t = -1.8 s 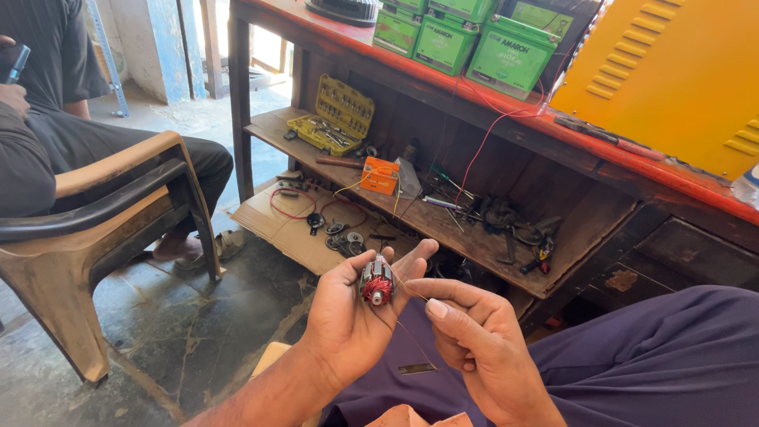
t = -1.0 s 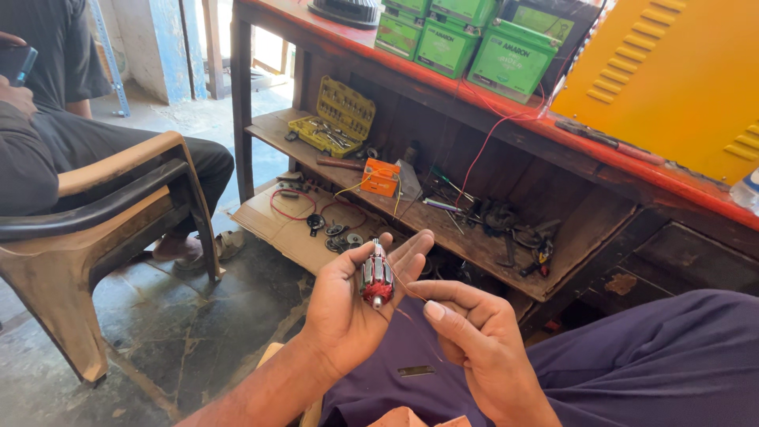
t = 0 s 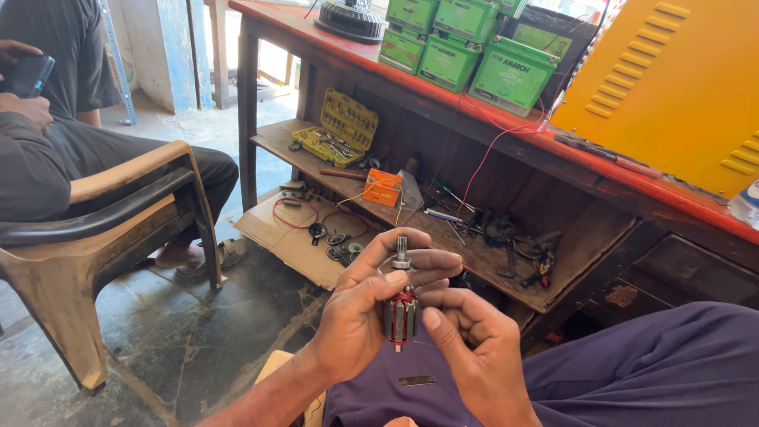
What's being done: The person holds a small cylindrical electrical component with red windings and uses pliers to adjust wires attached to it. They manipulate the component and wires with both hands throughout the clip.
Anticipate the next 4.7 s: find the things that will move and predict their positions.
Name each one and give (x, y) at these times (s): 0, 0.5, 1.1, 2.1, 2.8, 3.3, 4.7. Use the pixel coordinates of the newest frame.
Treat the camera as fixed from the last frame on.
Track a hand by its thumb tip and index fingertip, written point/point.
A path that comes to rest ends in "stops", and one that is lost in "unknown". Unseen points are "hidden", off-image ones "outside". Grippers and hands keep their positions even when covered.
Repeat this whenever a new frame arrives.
small motor armature with red windings: (401, 316) (408, 316) (405, 316) (394, 300) (391, 292) (392, 295) (378, 297)
left hand: (398, 274)/(421, 237) (391, 251)/(429, 237) (384, 251)/(424, 237) (386, 247)/(391, 234) (381, 246)/(391, 243) (389, 249)/(392, 253) (350, 246)/(387, 266)
right hand: (429, 316)/(422, 304) (433, 310)/(423, 304) (432, 315)/(425, 304) (401, 347)/(423, 306) (416, 316)/(421, 304) (417, 328)/(414, 308) (408, 347)/(394, 332)

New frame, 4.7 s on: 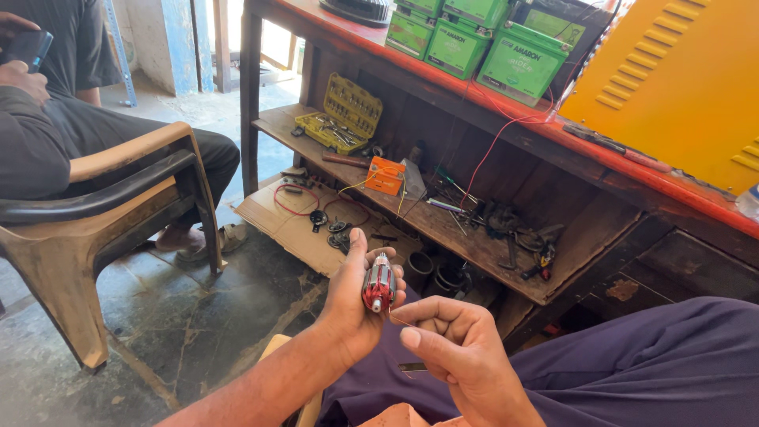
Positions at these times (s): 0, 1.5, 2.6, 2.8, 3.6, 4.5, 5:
small motor armature with red windings: (379, 282) (354, 270) (378, 297) (385, 301) (380, 299) (407, 338) (396, 327)
left hand: (353, 231)/(389, 252) (338, 228)/(389, 238) (378, 253)/(396, 243) (386, 245)/(400, 251) (383, 237)/(418, 242) (428, 270)/(453, 288) (412, 246)/(449, 261)
right hand: (410, 333)/(396, 318) (390, 344)/(381, 326) (370, 342)/(400, 301) (397, 324)/(416, 311) (423, 310)/(421, 299) (464, 285)/(463, 283) (449, 295)/(459, 280)

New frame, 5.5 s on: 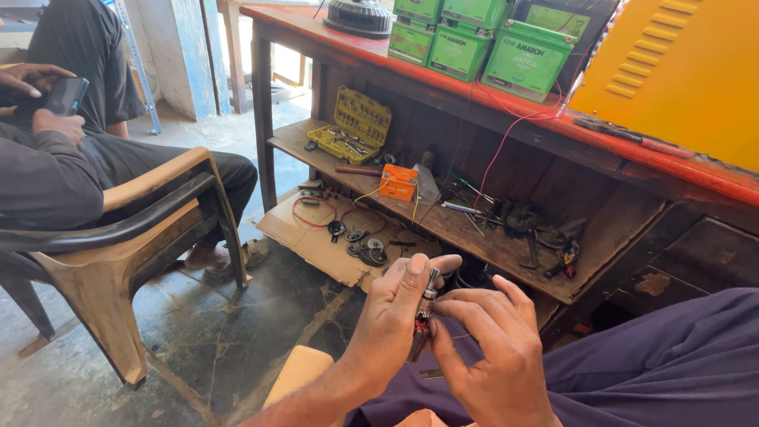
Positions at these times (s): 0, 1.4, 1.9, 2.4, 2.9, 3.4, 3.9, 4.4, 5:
small motor armature with red windings: (420, 327) (405, 323) (423, 326) (431, 323) (413, 300) (387, 278) (390, 289) (383, 287) (385, 277)
left hand: (417, 259)/(453, 263) (419, 254)/(445, 277) (435, 307)/(456, 266) (439, 288)/(454, 294) (419, 266)/(433, 270) (387, 253)/(411, 246) (392, 258)/(431, 237) (380, 256)/(416, 221) (379, 248)/(391, 225)
right hand: (434, 324)/(440, 308) (439, 327)/(432, 323) (450, 298)/(447, 293) (459, 288)/(456, 287) (465, 302)/(451, 301) (470, 296)/(457, 299) (490, 287)/(474, 286) (455, 309)/(445, 307) (431, 325)/(419, 324)

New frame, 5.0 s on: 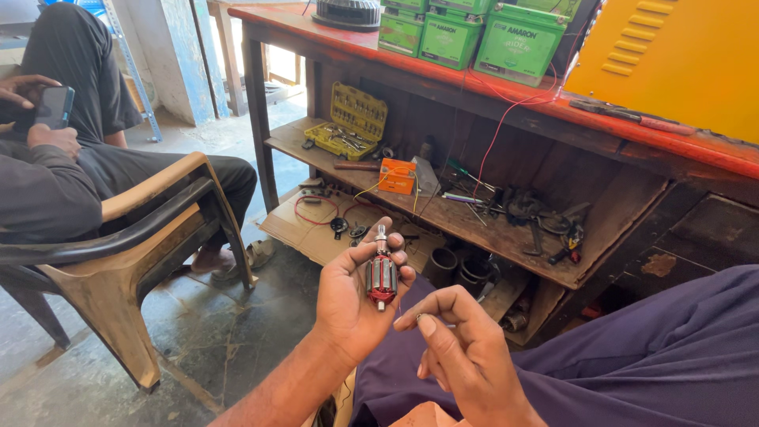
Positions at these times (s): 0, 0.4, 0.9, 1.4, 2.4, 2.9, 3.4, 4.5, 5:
small motor armature with red windings: (382, 274) (385, 272) (403, 279) (423, 309) (436, 312) (425, 284) (433, 290) (403, 293) (407, 297)
left hand: (374, 245)/(385, 221) (369, 248)/(384, 223) (395, 265)/(400, 226) (434, 288)/(429, 269) (442, 316)/(431, 263) (421, 305)/(429, 245) (430, 310)/(451, 251) (399, 269)/(436, 245) (410, 279)/(440, 251)
right hand: (428, 319)/(416, 318) (442, 308)/(429, 311) (455, 296)/(440, 297) (457, 291)/(448, 290) (448, 288)/(451, 278) (450, 288)/(453, 274) (446, 285)/(452, 273) (438, 294)/(436, 281) (436, 293)/(438, 286)

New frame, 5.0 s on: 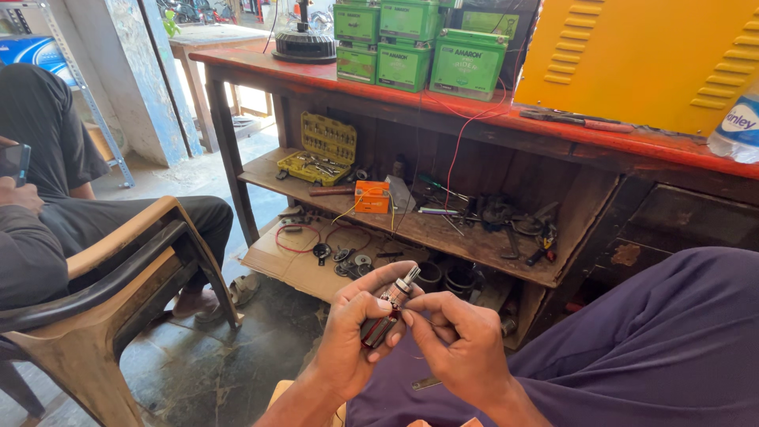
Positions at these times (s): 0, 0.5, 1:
right hand: (409, 313)/(411, 306) (412, 313)/(409, 308) (401, 331)/(400, 315)

